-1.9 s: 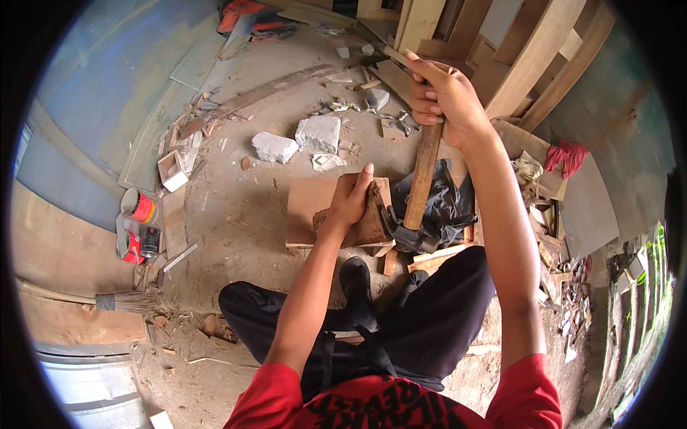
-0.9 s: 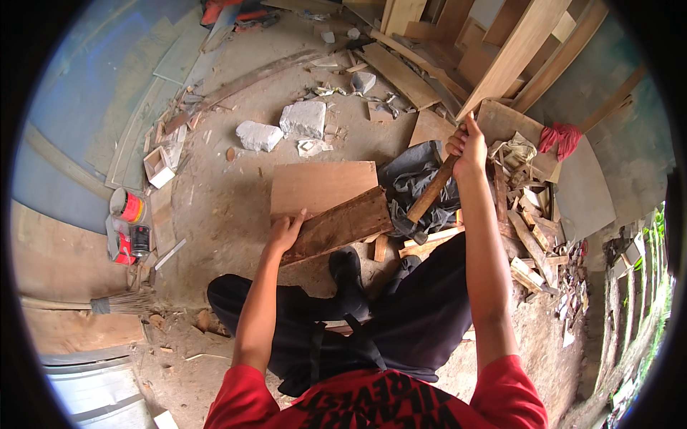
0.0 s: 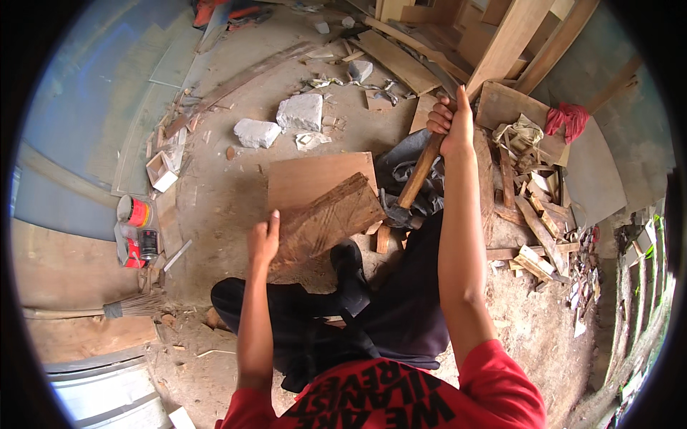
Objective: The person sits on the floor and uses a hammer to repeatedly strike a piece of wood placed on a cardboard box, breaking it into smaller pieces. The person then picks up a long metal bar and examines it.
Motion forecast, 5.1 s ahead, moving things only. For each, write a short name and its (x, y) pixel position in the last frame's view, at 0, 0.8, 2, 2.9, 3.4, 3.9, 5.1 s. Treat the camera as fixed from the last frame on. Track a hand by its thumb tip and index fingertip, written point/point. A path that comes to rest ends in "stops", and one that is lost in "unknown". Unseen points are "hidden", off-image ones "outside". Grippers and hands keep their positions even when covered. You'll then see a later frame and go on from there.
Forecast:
claw hammer with wooden handle: (419, 175) (415, 191) (362, 230) (391, 222) (384, 223) (399, 217) (449, 215)
wide orange-brown board: (325, 222) (326, 204) hidden hidden hidden hidden hidden
left hand: (278, 212)/(274, 229) (307, 222)/(299, 189) (350, 252)/(337, 236) (377, 236)/(365, 215) (376, 237)/(361, 211) (391, 236)/(380, 214) (379, 214)/(374, 191)
right hand: (460, 87)/(446, 103) (482, 122)/(469, 129) (354, 137)/(358, 156) (416, 141)/(410, 159) (403, 133)/(398, 150) (421, 144)/(418, 161) (544, 186)/(533, 205)

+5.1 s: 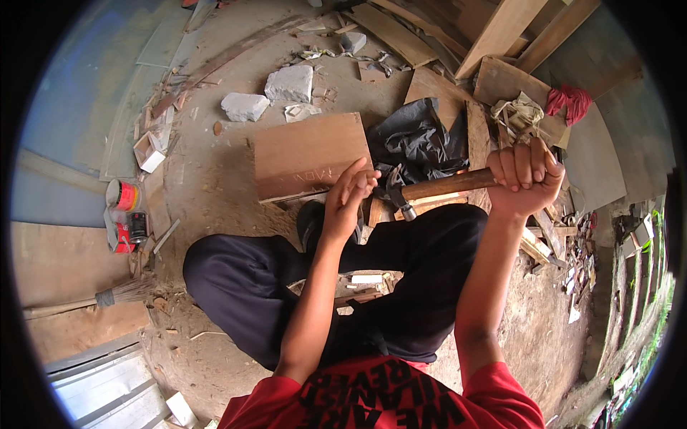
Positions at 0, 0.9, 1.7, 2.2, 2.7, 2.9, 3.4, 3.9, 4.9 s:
claw hammer with wooden handle: (445, 186) (478, 191) (485, 216) (536, 271) stops
wide orange-brown board: hidden hidden (333, 207) (430, 220) (455, 239) stops
dark red plank with pale edge: hidden hidden hidden hidden (427, 203) (427, 203) (436, 203) (457, 219) (487, 222)
left hand: (369, 185)/(364, 161) (401, 166)/(388, 154) (292, 181)/(293, 173) (385, 204)/(386, 199) (408, 240)/(401, 234) (383, 228)/(373, 224) (397, 218)/(391, 205) (411, 246)/(422, 233) (397, 226)/(397, 218)
right hand: (552, 159)/(539, 179) (536, 168)/(524, 185) (532, 175)/(522, 194) (588, 249)/(577, 263) (582, 265)/(573, 278) (580, 267)/(571, 280) (577, 272)/(567, 286) (576, 273)/(566, 288) (572, 272)/(561, 288)

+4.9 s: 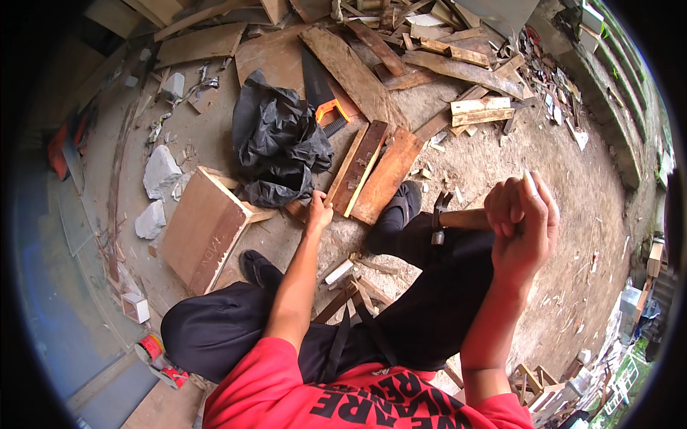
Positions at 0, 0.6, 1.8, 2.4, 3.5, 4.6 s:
claw hammer with wooden handle: (463, 219) (472, 233) (444, 250) (442, 248) (444, 243) (456, 237)
narrow tan plank: (345, 164) (347, 176) (349, 206) (349, 206) (342, 182) (315, 201)
short orange-brown wood block: (296, 209) (296, 209) (327, 241) (337, 197) (376, 105) (376, 105)
left hand: (328, 203)/(323, 197) (326, 215)/(329, 208) (331, 265)/(328, 254) (341, 231)/(337, 203) (318, 211)/(342, 212) (356, 188)/(342, 170)
right hand: (527, 178)/(520, 217) (537, 194)/(528, 223) (495, 205)/(488, 239) (489, 203)/(485, 234) (488, 193)/(484, 224) (502, 190)/(492, 221)

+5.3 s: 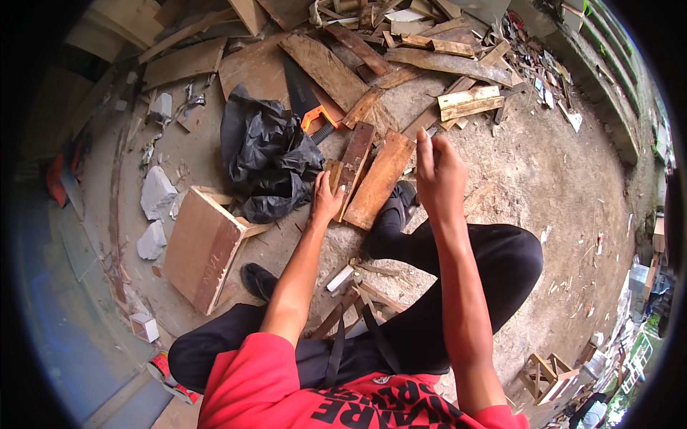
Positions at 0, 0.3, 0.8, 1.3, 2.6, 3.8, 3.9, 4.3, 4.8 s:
claw hammer with wooden handle: (423, 204) (417, 196) (409, 187) stops
dark red plank with pale edge: (353, 167) (353, 167) (353, 167) (347, 180) (382, 145) stops
narrow tan plank: (332, 177) (329, 188) (334, 192) (381, 157) (364, 151) stops
pale yellow wood piece: (468, 95) (468, 95) (468, 95) (468, 95) (468, 95) (469, 71) stops
pale tan wood piece: (472, 107) (472, 107) (472, 107) (472, 107) (472, 107) (482, 89) (478, 95) stops
long gray-brown plank: (426, 118) (426, 118) (426, 118) (426, 118) (426, 118) (426, 118) (426, 118) (426, 118) (437, 104)
left hand: (341, 188)/(326, 170) (329, 214)/(315, 201) (336, 235)/(324, 227) (338, 228)/(328, 214) (338, 133)/(337, 122) (321, 120)/(326, 118) (322, 122)/(327, 121) (328, 125)/(333, 125) (330, 127)/(335, 126)
right hand: (421, 137)/(425, 156) (394, 161)/(402, 165) (353, 196)/(366, 192) (360, 171)/(377, 162) (472, 133)/(479, 138) (442, 91)/(472, 95) (444, 94)/(474, 115) (418, 119)/(444, 137) (412, 110)/(415, 122)

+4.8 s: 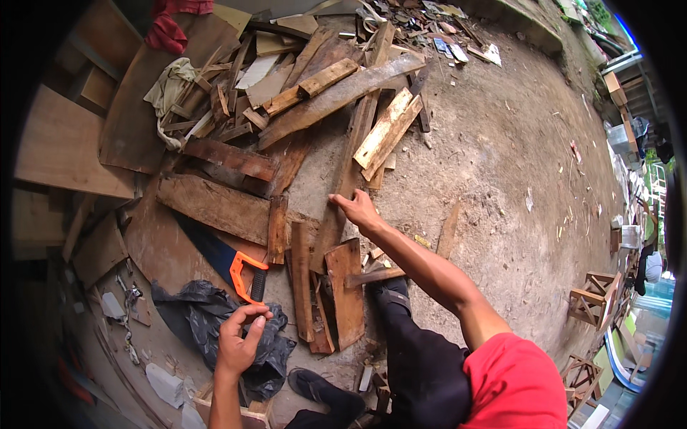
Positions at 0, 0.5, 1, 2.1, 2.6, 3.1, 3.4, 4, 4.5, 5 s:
long gray-brown plank: (352, 159) (329, 145) (329, 165) stops
long dark wooden bar: (422, 107) (422, 107) (422, 107) (401, 123) (391, 199) (380, 211) (382, 222) (322, 157) (245, 222) (246, 216)
shorter dark wooden bar: hidden hidden hidden hidden (414, 165) (407, 172) (400, 178) (323, 123) (223, 219) (230, 242)
left hand: (261, 319)/(265, 310) (251, 309)/(247, 290) (253, 322)/(250, 305) (255, 320)/(255, 306) (253, 326)/(253, 312) (250, 332)/(251, 319) stops
right hand: (329, 193)/(341, 198) (309, 185)/(321, 193) (434, 133)/(443, 137) (392, 120)/(394, 120) (399, 189)/(393, 190) (386, 196)/(372, 201) (391, 198)/(380, 210) (345, 196)/(359, 173) (306, 203)/(293, 188) (318, 182)/(323, 171)

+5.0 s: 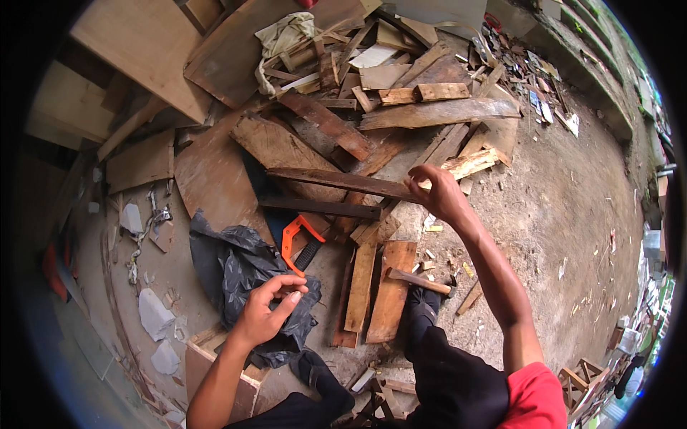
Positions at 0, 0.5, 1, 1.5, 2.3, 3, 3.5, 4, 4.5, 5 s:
long gray-brown plank: (442, 148) (442, 148) (442, 148) (442, 148) (442, 148) (425, 168) (434, 170) (470, 191) (473, 205) (483, 184)
long dark wooden bar: (349, 183) (358, 186) (356, 188) (361, 191) (317, 177) stops
left hand: (298, 296)/(302, 282) (305, 293)/(309, 281) (315, 289)/(319, 277) unknown
right hand: (412, 180)/(418, 172) (423, 164)/(437, 187) (424, 158)/(425, 171) (414, 186)/(423, 192) (361, 215)/(365, 177) (416, 174)/(438, 172) (411, 184)/(410, 186) (468, 206)/(446, 206) (448, 225)/(436, 234) (452, 212)/(444, 223)

